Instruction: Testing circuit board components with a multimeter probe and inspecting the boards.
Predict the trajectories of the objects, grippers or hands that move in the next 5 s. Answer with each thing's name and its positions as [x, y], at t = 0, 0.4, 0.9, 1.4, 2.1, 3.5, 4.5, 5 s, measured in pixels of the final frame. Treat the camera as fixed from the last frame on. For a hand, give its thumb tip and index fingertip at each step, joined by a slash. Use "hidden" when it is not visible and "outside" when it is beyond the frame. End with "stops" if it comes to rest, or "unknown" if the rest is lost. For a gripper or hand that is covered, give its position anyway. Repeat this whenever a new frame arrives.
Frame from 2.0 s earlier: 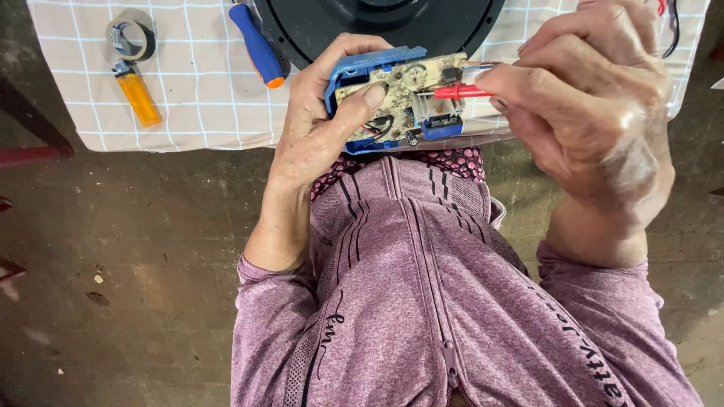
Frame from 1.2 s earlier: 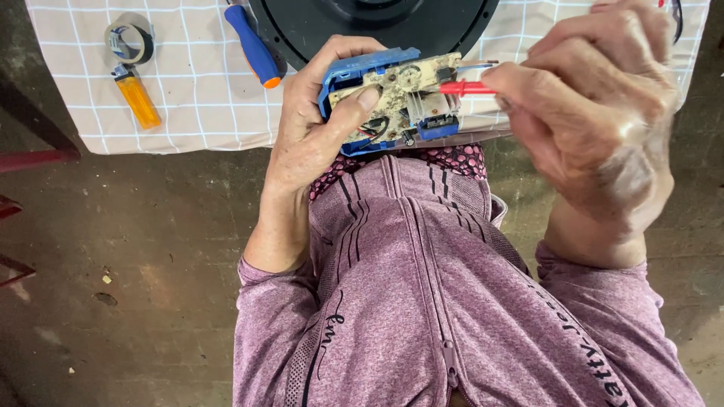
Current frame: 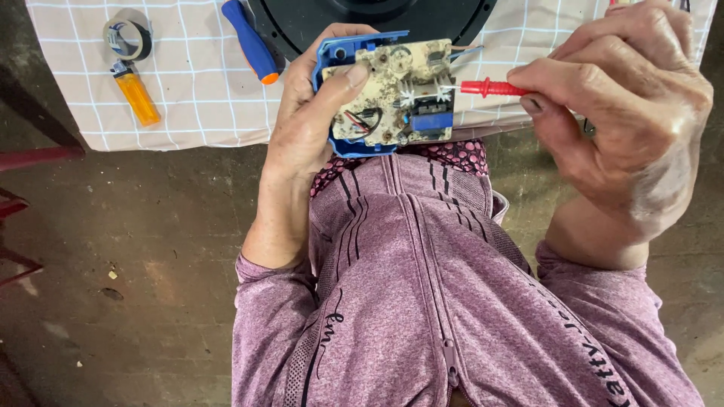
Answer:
circuit board in blue plastic housing: [385, 94] [369, 89] [361, 93] [357, 93] [354, 96] [382, 99] [390, 109] [390, 108]
red multimeter probe: [493, 88] [490, 97] [477, 109] [468, 114] [461, 117] [493, 73] [469, 78] [468, 78]
left hand: [365, 71]/[377, 43] [344, 65]/[359, 36] [338, 69]/[350, 34] [331, 67]/[347, 33] [329, 70]/[345, 35] [371, 87]/[378, 47] [388, 93]/[392, 68] [388, 93]/[392, 67]
right hand: [527, 75]/[515, 77] [519, 85]/[509, 88] [509, 90]/[495, 102] [507, 87]/[486, 105] [535, 87]/[479, 106] [524, 67]/[520, 59] [501, 59]/[489, 66] [499, 53]/[492, 61]

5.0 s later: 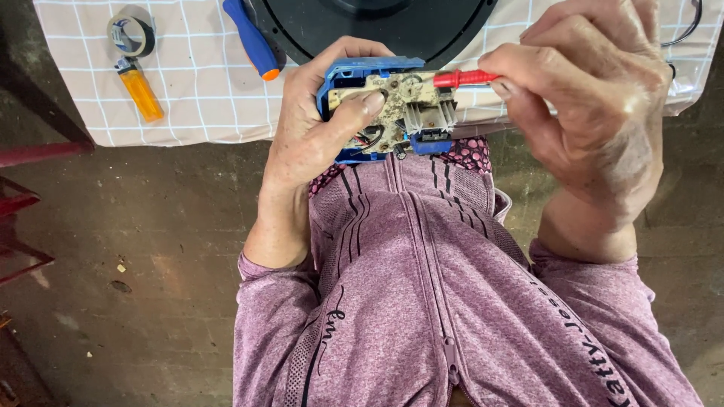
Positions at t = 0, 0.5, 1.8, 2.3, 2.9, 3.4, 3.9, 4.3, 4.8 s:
circuit board in blue plastic housing: [387, 109] [389, 107] [402, 95] [399, 85] [399, 89] [400, 91] [399, 94] [400, 103] [398, 104]
left hand: [384, 93]/[389, 67] [386, 92]/[391, 65] [393, 92]/[403, 53] [388, 91]/[393, 46] [386, 94]/[395, 50] [389, 93]/[396, 51] [392, 88]/[399, 53] [394, 87]/[399, 57] [395, 86]/[400, 60]
right hand: [497, 53]/[490, 61] [503, 57]/[496, 64] [506, 47]/[483, 70] [469, 83]/[478, 73] [472, 80]/[494, 74] [483, 74]/[483, 65] [474, 84]/[476, 76] [480, 81]/[483, 81] [472, 68]/[474, 82]

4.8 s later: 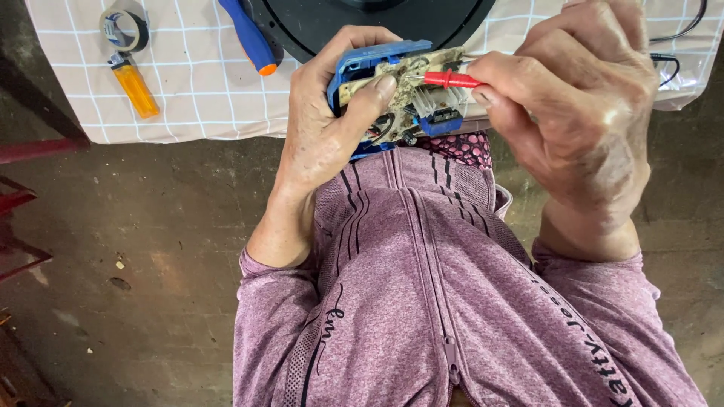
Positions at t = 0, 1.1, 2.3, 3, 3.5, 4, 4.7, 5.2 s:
circuit board in blue plastic housing: [396, 97] [398, 98] [396, 65] [395, 61] [390, 59] [377, 57] [387, 55] [386, 50]
red multimeter probe: [456, 80] [449, 79] [451, 79] [431, 89] [427, 87] [445, 96] [420, 105] [436, 94]
left hand: [393, 79]/[398, 52] [374, 65]/[402, 56] [374, 61]/[388, 16] [355, 46]/[384, 9] [347, 57]/outside [350, 46]/outside [350, 38]/outside [353, 42]/outside
right hand: [473, 60]/[475, 75] [479, 60]/[468, 72] [479, 76]/[475, 72] [452, 68]/[442, 84] [476, 49]/[439, 82] [469, 80]/[458, 90] [442, 74]/[434, 98] [459, 91]/[452, 86]

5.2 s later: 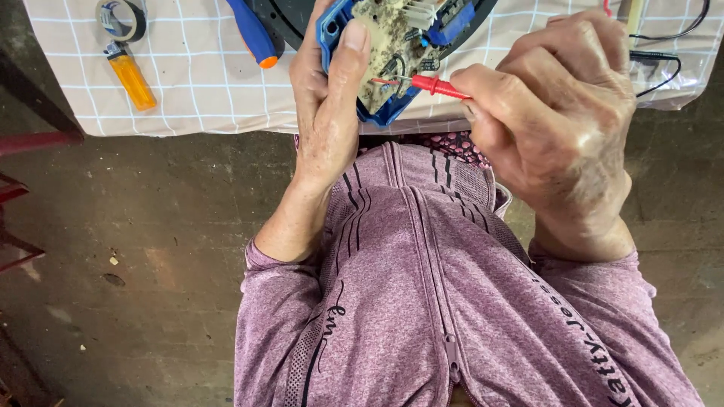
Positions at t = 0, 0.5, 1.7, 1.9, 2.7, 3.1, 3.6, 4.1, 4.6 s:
circuit board in blue plastic housing: [390, 42] [391, 44] [401, 48] [395, 39] [371, 33] [368, 34] [367, 33] [367, 36] [378, 38]
red multimeter probe: [441, 87] [441, 89] [440, 77] [429, 91] [437, 80] [443, 75] [444, 71] [459, 71] [435, 85]
left hand: [357, 33]/outside [340, 29]/outside [355, 23]/outside [354, 21]/outside [355, 33]/outside [356, 49]/outside [363, 51]/outside [328, 36]/outside [335, 41]/outside
right hand: [465, 84]/[457, 80] [457, 89]/[456, 81] [464, 86]/[457, 67] [444, 97]/[447, 86] [477, 67]/[458, 80] [469, 83]/[465, 72] [469, 83]/[463, 69] [486, 67]/[478, 62] [460, 75]/[450, 82]

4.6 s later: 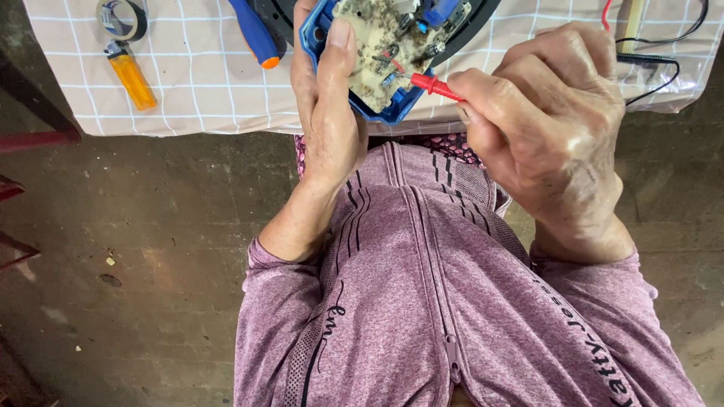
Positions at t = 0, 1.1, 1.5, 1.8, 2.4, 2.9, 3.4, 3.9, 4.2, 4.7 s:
circuit board in blue plastic housing: [380, 41] [387, 39] [374, 43] [370, 53] [363, 60] [363, 62] [363, 68] [362, 69] [366, 69] [354, 73]
red multimeter probe: [439, 88] [434, 96] [486, 67] [481, 75] [504, 73] [482, 81] [482, 91] [487, 92] [484, 91] [463, 101]
left hand: [338, 44]/outside [353, 38]/outside [345, 37]/outside [340, 42]/[319, 19] [332, 52]/[291, 27] [337, 48]/[321, 28] [333, 54]/[279, 38] [330, 63]/[330, 36] [343, 54]/[351, 5] [334, 53]/[345, 15]
right hand: [464, 78]/[454, 85] [454, 91]/[447, 90] [506, 61]/[506, 61] [510, 63]/[499, 69] [538, 61]/[526, 62] [507, 57]/[499, 77] [490, 76]/[503, 83] [513, 71]/[507, 81] [495, 65]/[502, 79] [506, 50]/[484, 92]

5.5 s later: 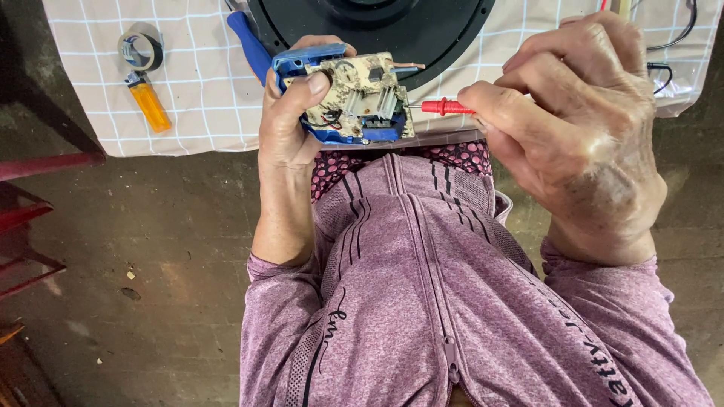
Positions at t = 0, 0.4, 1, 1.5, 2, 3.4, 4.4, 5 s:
left hand: [326, 84]/[338, 46] [324, 85]/[336, 49] [329, 89]/[343, 55] [329, 88]/[344, 54] [330, 88]/[344, 53] [335, 90]/[348, 58] [330, 93]/[344, 60] [322, 91]/[334, 58]
right hand: [474, 81]/[466, 95] [459, 94]/[463, 103] [459, 82]/[462, 96] [456, 86]/[454, 103] [464, 91]/[460, 101] [471, 74]/[452, 94] [469, 82]/[453, 97] [471, 84]/[465, 95]

